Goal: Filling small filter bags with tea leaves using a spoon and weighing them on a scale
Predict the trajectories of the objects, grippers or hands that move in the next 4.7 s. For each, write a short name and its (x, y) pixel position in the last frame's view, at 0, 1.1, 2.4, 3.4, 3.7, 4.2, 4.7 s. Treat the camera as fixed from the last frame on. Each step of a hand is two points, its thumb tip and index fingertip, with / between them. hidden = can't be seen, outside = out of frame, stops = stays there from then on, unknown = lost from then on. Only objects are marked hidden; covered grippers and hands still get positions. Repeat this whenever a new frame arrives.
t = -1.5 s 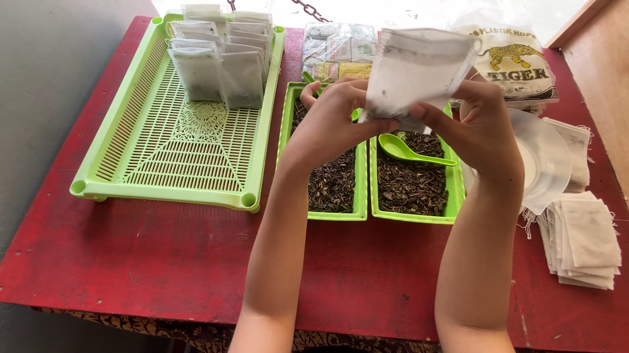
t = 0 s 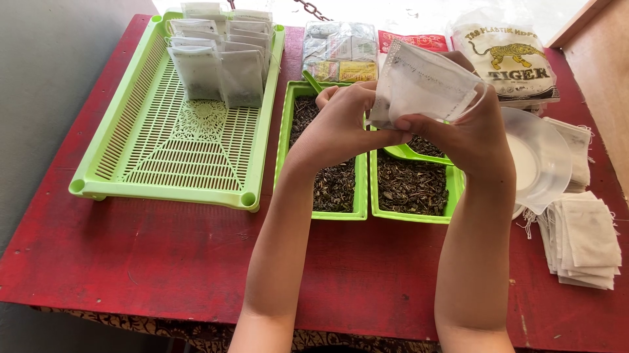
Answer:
white filter bag with tea: (425, 86) (403, 122) (391, 109) (387, 116) (391, 115) (396, 100) (385, 96)
left hand: (411, 136)/(398, 128) (409, 106)/(403, 103) (393, 95)/(384, 75) (389, 97)/(382, 98) (410, 105)/(391, 71) (385, 130)/(382, 113) (354, 122)/(358, 106)
right hand: (391, 117)/(412, 72) (413, 106)/(416, 100) (412, 92)/(422, 90) (401, 99)/(417, 98) (410, 92)/(415, 90) (428, 92)/(435, 83) (440, 154)/(437, 141)

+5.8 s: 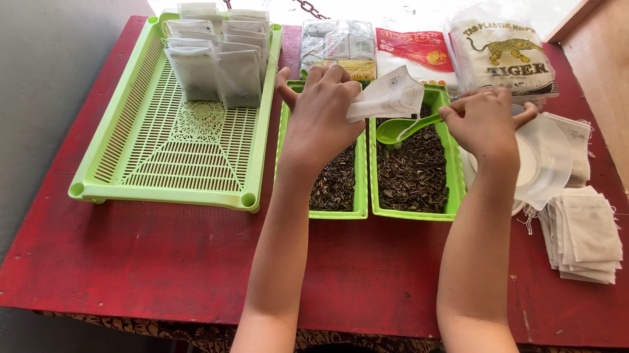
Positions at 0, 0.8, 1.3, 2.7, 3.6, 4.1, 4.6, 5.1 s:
white filter bag with tea: (389, 97) (389, 98) (390, 99) (386, 104) (366, 119) (382, 113) (373, 90) (374, 94)
green plastic spoon: (407, 126) (409, 123) (412, 123) (440, 116) (449, 99) (435, 87) (471, 56) (421, 143)
left hand: (358, 120)/(360, 108) (357, 120)/(359, 109) (357, 120)/(358, 110) (356, 122)/(356, 120) (327, 139)/(333, 133) (375, 144)/(355, 144) (370, 120)/(354, 122) (367, 123)/(349, 120)
right hand: (440, 107)/(442, 116) (419, 105)/(424, 93) (421, 106)/(427, 99) (451, 93)/(459, 97) (505, 61)/(499, 76) (458, 72)/(458, 74) (548, 45)/(527, 54) (435, 109)/(449, 130)

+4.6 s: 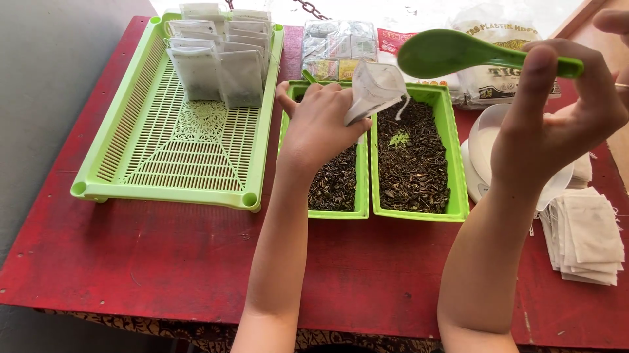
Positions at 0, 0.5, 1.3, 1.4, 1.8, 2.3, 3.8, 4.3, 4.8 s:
white filter bag with tea: (374, 90) (375, 93) (387, 84) (388, 83) (399, 86) (407, 62) (433, 73) (422, 78) (428, 70)
green plastic spoon: (472, 55) (422, 143) (415, 157) stops
left hand: (371, 119)/(354, 121) (368, 123)/(350, 119) (383, 113)/(366, 104) (397, 126)/(368, 103) (391, 134)/(368, 120) (395, 118)/(380, 97) (397, 119)/(394, 114) (404, 102)/(397, 101) (402, 95)/(383, 101)
right hand: (548, 45)/(528, 54) (436, 109)/(449, 130) (388, 101)/(391, 87) (393, 94)/(400, 86) (427, 82)/(431, 79) (407, 106)/(415, 83) (424, 93)/(425, 92) (415, 106)/(416, 87) (418, 95)/(417, 79)

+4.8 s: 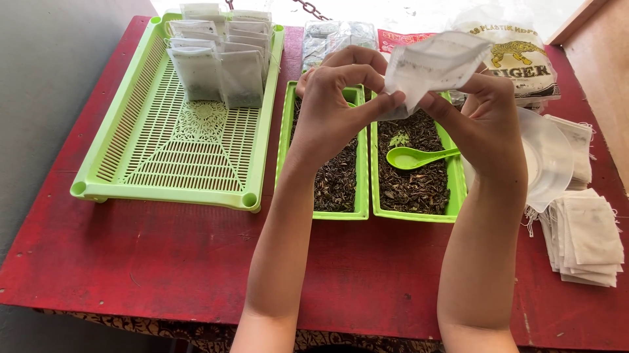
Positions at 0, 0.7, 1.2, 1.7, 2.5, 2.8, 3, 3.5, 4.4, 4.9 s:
white filter bag with tea: (429, 71) (418, 68) (414, 81) (420, 83) (421, 81) (422, 81) (410, 73) (406, 72) (368, 90) (328, 91)
left hand: (403, 96)/(383, 101) (402, 96)/(402, 91) (412, 102)/(407, 91) (414, 124)/(396, 123) (417, 131)/(392, 137) (405, 110)/(401, 110) (399, 102)/(391, 94) (389, 98)/(383, 96) (353, 108)/(343, 108) (312, 111)/(300, 109)
right hand: (418, 95)/(417, 79) (413, 108)/(415, 89) (406, 109)/(406, 95) (411, 95)/(417, 65) (411, 105)/(411, 92) (415, 97)/(412, 87) (407, 97)/(402, 86) (404, 95)/(403, 77) (377, 109)/(382, 101) (342, 103)/(353, 99)

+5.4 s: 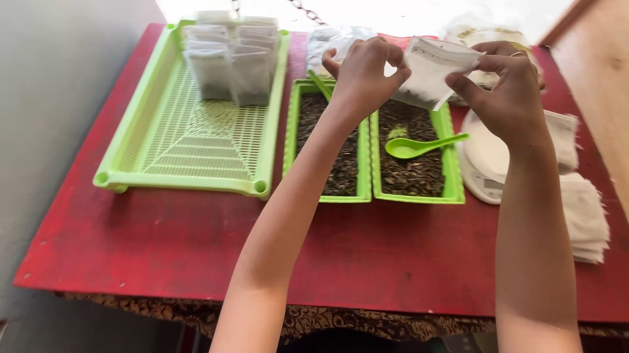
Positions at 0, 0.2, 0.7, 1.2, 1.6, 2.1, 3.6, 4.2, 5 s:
white filter bag with tea: (434, 74) (504, 84) (537, 125) (529, 118) (514, 114) (513, 114) (531, 103) (437, 61) (219, 75)
left hand: (404, 71)/(403, 75) (472, 78)/(467, 83) (511, 111)/(510, 112) (519, 99)/(513, 102) (496, 103)/(492, 90) (492, 103)/(488, 96) (513, 91)/(508, 93) (415, 48)/(411, 49) (193, 62)/(187, 63)
right hand: (445, 79)/(457, 68) (516, 88)/(528, 88) (562, 129)/(568, 124) (548, 120)/(549, 119) (549, 123)/(554, 115) (563, 131)/(564, 126) (553, 104)/(557, 103) (469, 53)/(474, 50) (235, 69)/(237, 64)

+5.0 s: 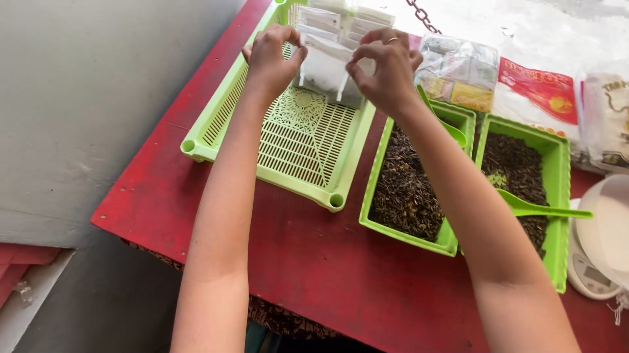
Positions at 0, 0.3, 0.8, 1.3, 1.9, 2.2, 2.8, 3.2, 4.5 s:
white filter bag with tea: (325, 69) (312, 73) (312, 73) (305, 70) stops
white empty filter bag: outside outside outside outside outside outside outside outside (535, 119)
left hand: (305, 50)/(299, 49) (293, 59)/(289, 61) (292, 55)/(288, 43) (372, 66)/(367, 57) outside outside outside outside (548, 96)/(527, 92)
right hand: (347, 68)/(350, 64) (328, 71)/(331, 69) (335, 68)/(340, 56) (392, 81)/(394, 73) outside outside outside outside (553, 116)/(542, 112)

